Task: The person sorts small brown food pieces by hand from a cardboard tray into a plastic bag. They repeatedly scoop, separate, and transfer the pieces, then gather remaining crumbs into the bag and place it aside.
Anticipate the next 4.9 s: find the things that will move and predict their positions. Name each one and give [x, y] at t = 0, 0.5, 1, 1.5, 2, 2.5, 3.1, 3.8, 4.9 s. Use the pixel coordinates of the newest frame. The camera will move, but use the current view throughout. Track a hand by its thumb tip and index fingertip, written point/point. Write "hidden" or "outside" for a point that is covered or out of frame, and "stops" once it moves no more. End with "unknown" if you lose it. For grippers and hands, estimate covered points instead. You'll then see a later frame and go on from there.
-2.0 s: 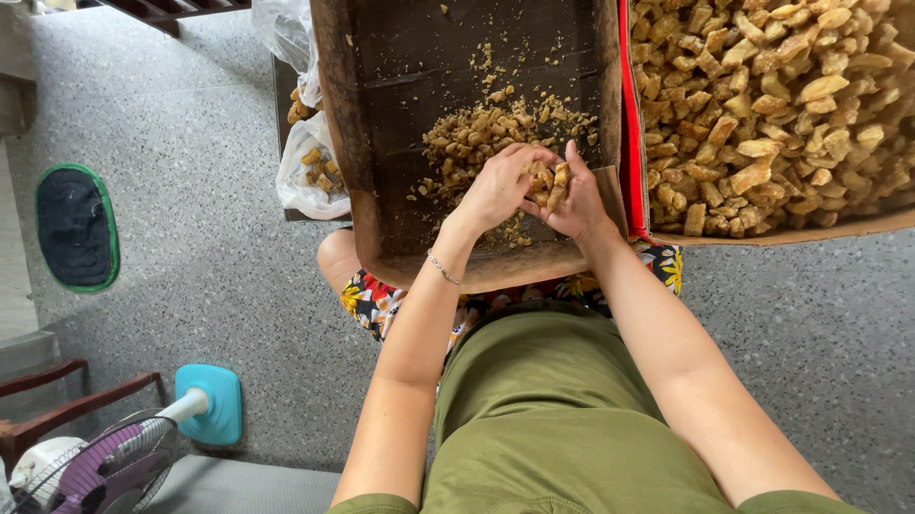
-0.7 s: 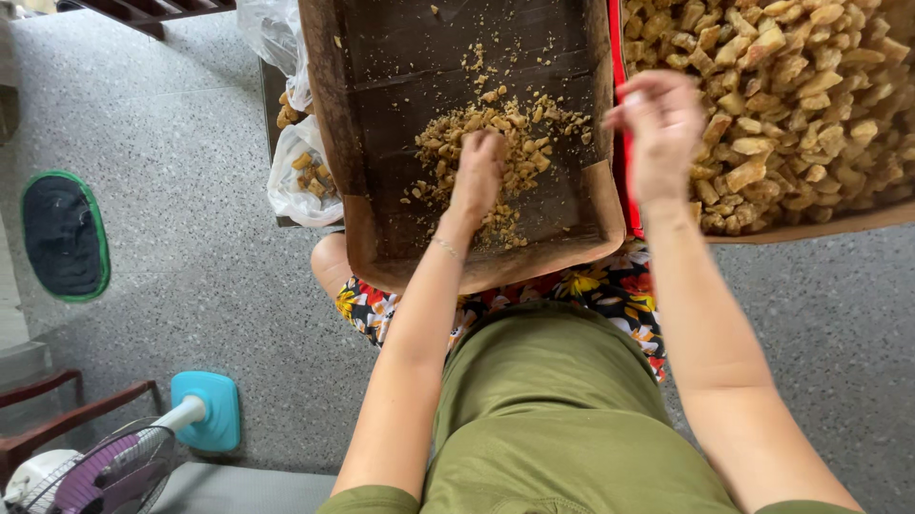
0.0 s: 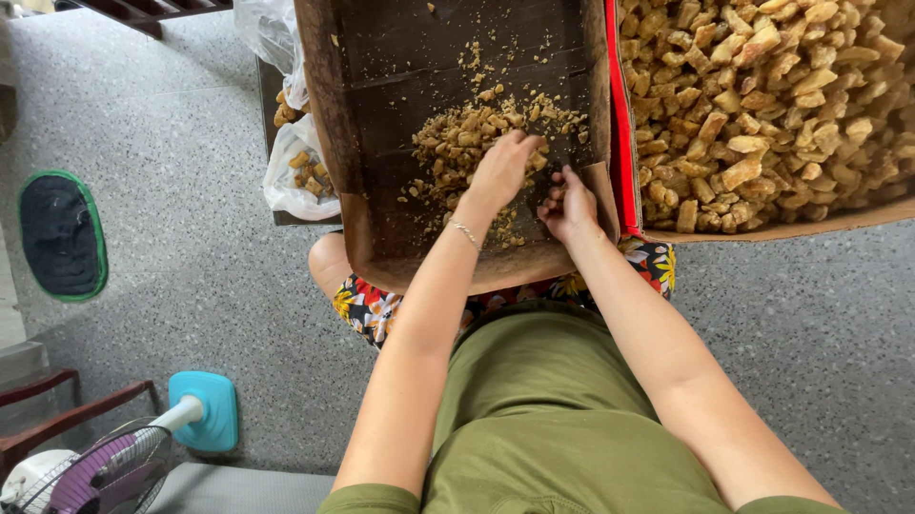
handful of golden food pieces: [555, 197] [549, 191] [532, 196] [547, 191] [540, 186] [531, 185] [538, 193] [538, 186] [539, 184]
left hand: [520, 152]/[539, 134] [499, 185]/[496, 170] [492, 170]/[496, 158] [489, 157]/[498, 144] [464, 164]/[478, 156] [507, 172]/[516, 151] [476, 112]/[483, 100] [497, 133]/[503, 125] [468, 139]/[480, 138]
right hand: [567, 167]/[559, 178] [551, 166]/[549, 166] [539, 162]/[523, 173] [552, 163]/[542, 172] [552, 154]/[532, 161] [553, 147]/[514, 155] [542, 165]/[532, 168] [553, 152]/[533, 156] [558, 151]/[529, 148]

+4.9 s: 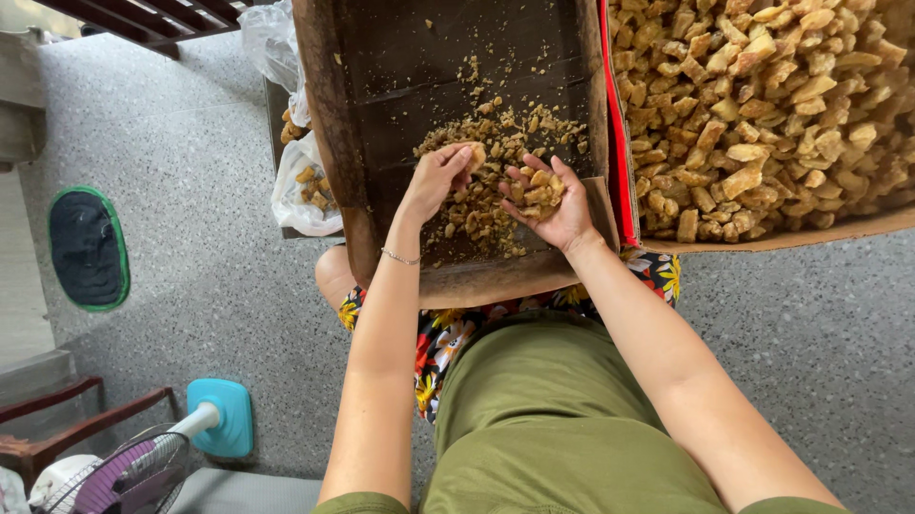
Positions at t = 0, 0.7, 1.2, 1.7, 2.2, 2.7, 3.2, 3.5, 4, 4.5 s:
handful of golden food pieces: [538, 193] [534, 188] [759, 91] hidden hidden hidden hidden hidden hidden hidden
handful of golden food pieces: hidden hidden hidden hidden [494, 175] [559, 209] [537, 193] [522, 183] [521, 195] [516, 202]
left hand: [467, 149]/[480, 147] [449, 181]/[451, 164] [454, 170]/[468, 153] [462, 177]/[471, 169] [485, 185]/[488, 190] [509, 149]/[520, 140] [488, 163]/[494, 150] [471, 158]/[474, 145] [477, 158]/[482, 143] [491, 172]/[490, 144]
right hand: [557, 159]/[528, 157] [543, 165]/[531, 159] [790, 54]/[792, 53] [656, 89]/[676, 75] [541, 161]/[528, 164] [562, 183]/[559, 180] [522, 197]/[529, 182] [527, 174]/[517, 174] [513, 180]/[510, 168] [505, 184]/[499, 180]

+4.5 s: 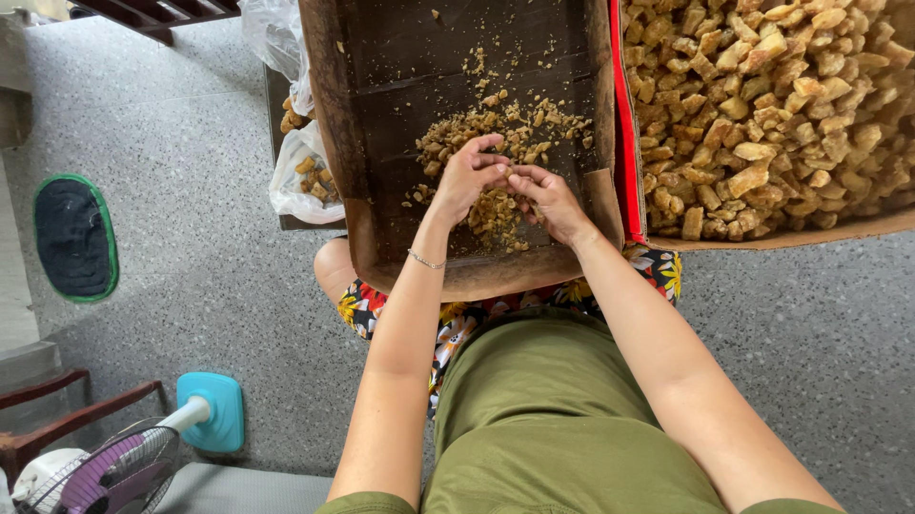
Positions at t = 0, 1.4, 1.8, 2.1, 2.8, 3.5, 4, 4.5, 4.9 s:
handful of golden food pieces: [526, 197] [542, 174] [810, 64] hidden hidden hidden hidden hidden hidden
left hand: [502, 166]/[502, 137] [423, 146]/[426, 130] [452, 187]/[454, 162] [442, 161]/[444, 152] [450, 170]/[459, 143] [428, 188]/[440, 163] [464, 203]/[467, 205] [447, 187]/[441, 159] [461, 184]/[474, 167]
right hand: [516, 178]/[510, 174] [550, 147]/[532, 159] [787, 51]/[810, 26] [675, 95]/[689, 83] [561, 151]/[547, 163] [571, 153]/[550, 165] [561, 154]/[543, 163] [556, 156]/[542, 164] [554, 161]/[542, 167]

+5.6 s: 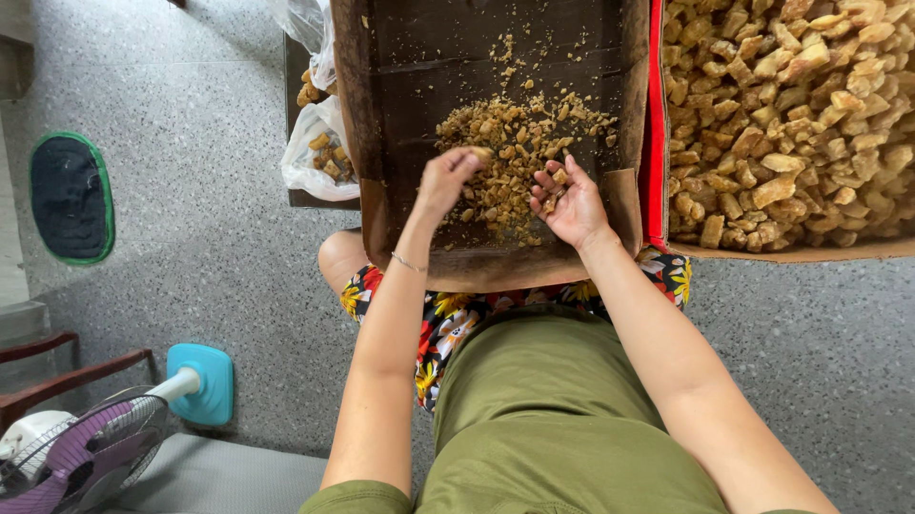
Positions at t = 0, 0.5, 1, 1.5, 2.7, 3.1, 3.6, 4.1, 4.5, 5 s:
handful of golden food pieces: [555, 187] [558, 188] [547, 187] [554, 185] [563, 196] [560, 196] [559, 196] [556, 190] [636, 162] hidden
small dark brown food piece: hidden hidden [529, 181] [311, 160] hidden hidden hidden hidden hidden hidden
left hand: [476, 155]/[487, 152] [452, 157]/[458, 145] [508, 178]/[520, 174] [304, 158]/[306, 151] [490, 147]/[493, 134] [514, 168]/[519, 156] [474, 128]/[479, 120] [480, 136]/[488, 139] [465, 164]/[471, 143] [492, 176]/[493, 166]
right hand: [571, 157]/[554, 165] [578, 157]/[554, 165] [570, 154]/[541, 163] [573, 152]/[553, 162] [569, 157]/[556, 163] [569, 159]/[554, 164] [560, 164]/[551, 170] [565, 158]/[550, 163] [665, 114]/[637, 134] [704, 93]/[716, 81]

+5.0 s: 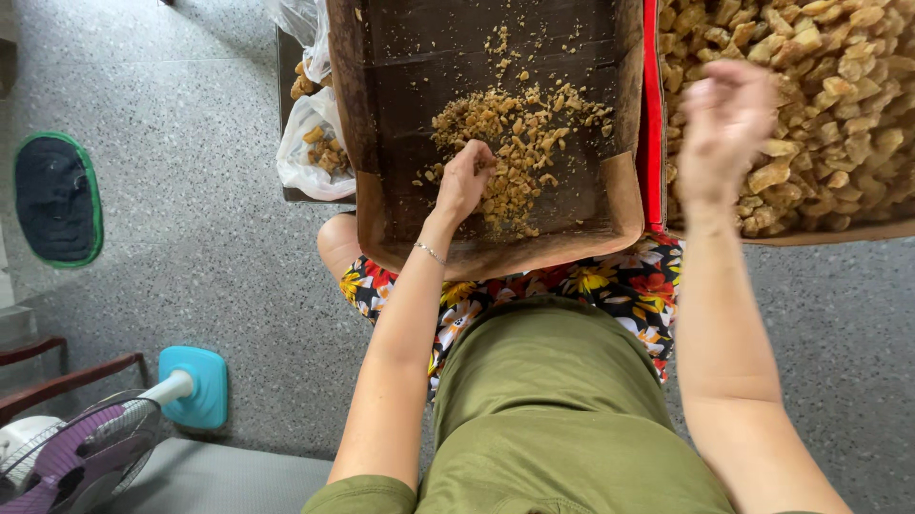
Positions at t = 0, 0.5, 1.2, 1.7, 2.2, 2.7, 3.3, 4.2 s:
pile of small brown food crumbs: [512, 146] [512, 146] [512, 146] [512, 146] [498, 150] [493, 151] [498, 147] [493, 137]
left hand: [489, 168]/[490, 157] [443, 164]/[448, 138] [463, 172]/[465, 168] [506, 204]/[514, 181] [423, 160]/[412, 129] [452, 208]/[440, 205] [503, 238]/[501, 236] [477, 204]/[472, 195]
right hand: [699, 82]/[711, 69] [554, 149]/[549, 144] [557, 154]/[551, 146] [768, 58]/[787, 37] [580, 140]/[574, 89] [553, 204]/[575, 201] [533, 230]/[540, 225] [549, 134]/[538, 133]

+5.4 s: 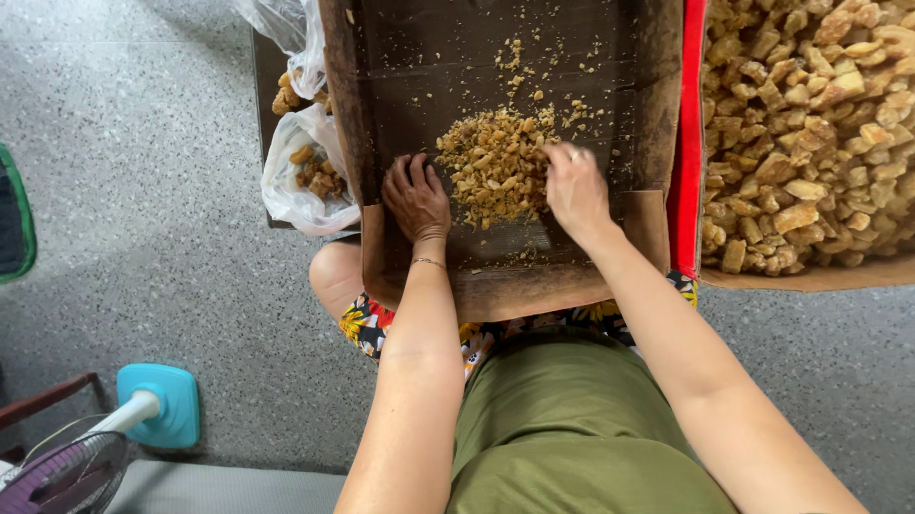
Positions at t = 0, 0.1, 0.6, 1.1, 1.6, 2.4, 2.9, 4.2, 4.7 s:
small brown food piece: hidden hidden hidden [490, 134] [532, 167] hidden hidden hidden hidden
left hand: [428, 167]/[419, 156] [428, 169]/[419, 158] [428, 168]/[419, 157] [429, 166]/[421, 156] [526, 170]/[526, 157] [312, 161]/[306, 144] [476, 186]/[480, 163] [520, 208]/[517, 182] [537, 171]/[544, 145]
right hand: [558, 171]/[550, 152] [534, 143]/[523, 129] [497, 132]/[484, 121] [501, 133]/[492, 125] [546, 169]/[541, 163] [564, 179]/[560, 165] [568, 183]/[591, 168] [563, 211]/[573, 181] [775, 100]/[778, 99]

